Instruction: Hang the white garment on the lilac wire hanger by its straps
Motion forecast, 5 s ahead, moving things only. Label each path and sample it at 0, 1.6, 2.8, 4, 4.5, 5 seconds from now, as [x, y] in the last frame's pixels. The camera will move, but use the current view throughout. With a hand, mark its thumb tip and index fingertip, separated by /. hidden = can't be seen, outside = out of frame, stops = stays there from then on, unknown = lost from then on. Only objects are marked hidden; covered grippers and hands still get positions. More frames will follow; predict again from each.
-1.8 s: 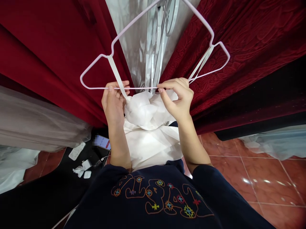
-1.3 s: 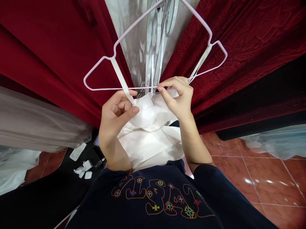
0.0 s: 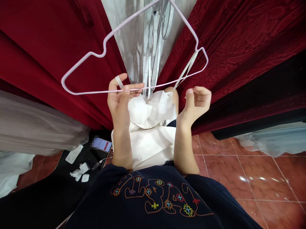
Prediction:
lilac wire hanger: [146, 52] [148, 54] [157, 54] [161, 55] [152, 52] [156, 52]
left hand: [128, 83]/[126, 78] [122, 80]/[125, 90] [80, 96]/[72, 84] [79, 76]/[94, 76] [68, 83]/[93, 92] [77, 78]/[93, 89]

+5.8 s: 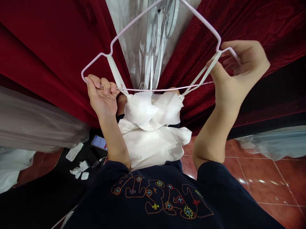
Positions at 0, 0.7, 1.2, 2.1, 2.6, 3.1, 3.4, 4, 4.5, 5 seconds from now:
lilac wire hanger: [162, 51] [166, 51] [165, 50] [159, 50] [151, 50] [150, 51] [152, 51] [151, 50] [162, 49] [160, 51]
white garment with straps: [153, 128] [153, 128] [150, 128] [146, 128] [146, 129] [147, 129] [149, 129] [149, 129] [155, 129] [152, 129]
left hand: [85, 76]/[97, 88] [92, 76]/[105, 91] [113, 84]/[120, 84] [90, 85]/[98, 81] [100, 80]/[114, 86] [101, 80]/[113, 88] [100, 81]/[113, 90] [99, 80]/[112, 91] [106, 77]/[116, 90] [113, 81]/[121, 92]
right hand: [206, 63]/[220, 50] [163, 90]/[163, 91] [158, 88]/[161, 90] [156, 89]/[159, 90] [155, 90]/[156, 91] [178, 92]/[185, 86] [179, 91]/[179, 92] [194, 76]/[196, 67] [232, 69]/[221, 49] [165, 89]/[170, 70]

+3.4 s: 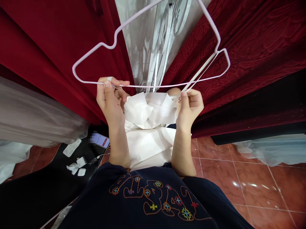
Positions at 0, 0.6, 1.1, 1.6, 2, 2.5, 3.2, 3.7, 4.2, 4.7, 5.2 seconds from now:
lilac wire hanger: [160, 46] [159, 46] [171, 45] [169, 47] [179, 49] [176, 48] [174, 48] [169, 47] stops
white garment with straps: [150, 128] [151, 129] [158, 129] [155, 129] [152, 129] [153, 129] [154, 130] [154, 130] stops
left hand: [103, 75]/[116, 86] [102, 75]/[114, 88] [109, 72]/[119, 87] [116, 76]/[124, 89] [87, 89]/[92, 80] [122, 76]/[119, 55] [88, 73]/[111, 82] [87, 70]/[110, 93] [87, 66]/[107, 90] [82, 63]/[105, 87] [88, 68]/[106, 87]
right hand: [184, 92]/[183, 93] [202, 76]/[204, 67] [244, 71]/[233, 50] [170, 88]/[177, 69] [178, 88]/[192, 68] [175, 88]/[187, 68] [170, 90]/[182, 74] [219, 85]/[224, 73] [223, 71]/[246, 56] [204, 73]/[229, 59] [214, 59]/[225, 55]

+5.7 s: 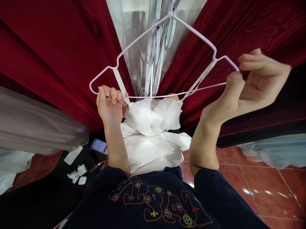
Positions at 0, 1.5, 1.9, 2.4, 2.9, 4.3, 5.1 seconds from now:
lilac wire hanger: [165, 62] [159, 61] [152, 62] [154, 60] [151, 61] [163, 63] [157, 62]
white garment with straps: [153, 134] [146, 134] [148, 135] [152, 134] [150, 133] [149, 134] [148, 134]
left hand: [95, 85]/[108, 97] [79, 87]/[95, 84] [118, 84]/[127, 98] [116, 83]/[123, 95] [115, 84]/[120, 97] [89, 96]/[100, 88] [100, 87]/[86, 74]
right hand: [237, 71]/[236, 66] [153, 97]/[148, 96] [161, 95]/[156, 92] [185, 84]/[187, 85] [197, 76]/[209, 54] [167, 104]/[165, 93] [161, 106]/[160, 93]

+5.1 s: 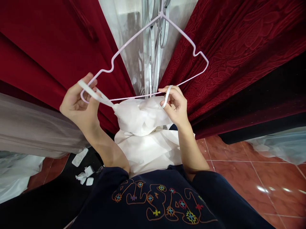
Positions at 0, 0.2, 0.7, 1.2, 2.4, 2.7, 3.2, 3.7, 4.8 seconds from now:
white garment with straps: [148, 134] [148, 133] [151, 134] [157, 133] [151, 133] [148, 133] [147, 131] [147, 132] [152, 132]
left hand: [99, 91]/[85, 80] [118, 81]/[114, 75] [85, 81]/[99, 89] [85, 84]/[100, 99] [82, 91]/[107, 100] [123, 98]/[129, 100] [44, 99]/[69, 83] [68, 100]/[116, 97] [76, 95]/[113, 104]
right hand: [159, 105]/[158, 92] [158, 106]/[159, 93] [153, 108]/[156, 93] [218, 83]/[235, 75] [157, 99]/[153, 94] [152, 95]/[152, 96] [157, 95]/[158, 97] [152, 96]/[152, 96] [239, 43]/[214, 42]

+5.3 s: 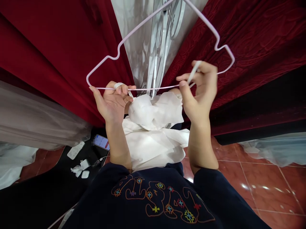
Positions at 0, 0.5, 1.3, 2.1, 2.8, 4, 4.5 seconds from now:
lilac wire hanger: [165, 49] [163, 49] [164, 51] [161, 49] [158, 50] [161, 50] [171, 50]
left hand: [80, 82]/[118, 94] [84, 94]/[78, 87] [116, 62]/[116, 55] [91, 79]/[108, 86] [93, 80]/[109, 88] [94, 82]/[109, 89] [95, 78]/[114, 86]
right hand: [177, 84]/[186, 60] [174, 87]/[192, 59] [174, 89]/[190, 64] [220, 75]/[217, 72] [241, 62]/[228, 56] [219, 34]/[212, 50] [196, 81]/[192, 78]

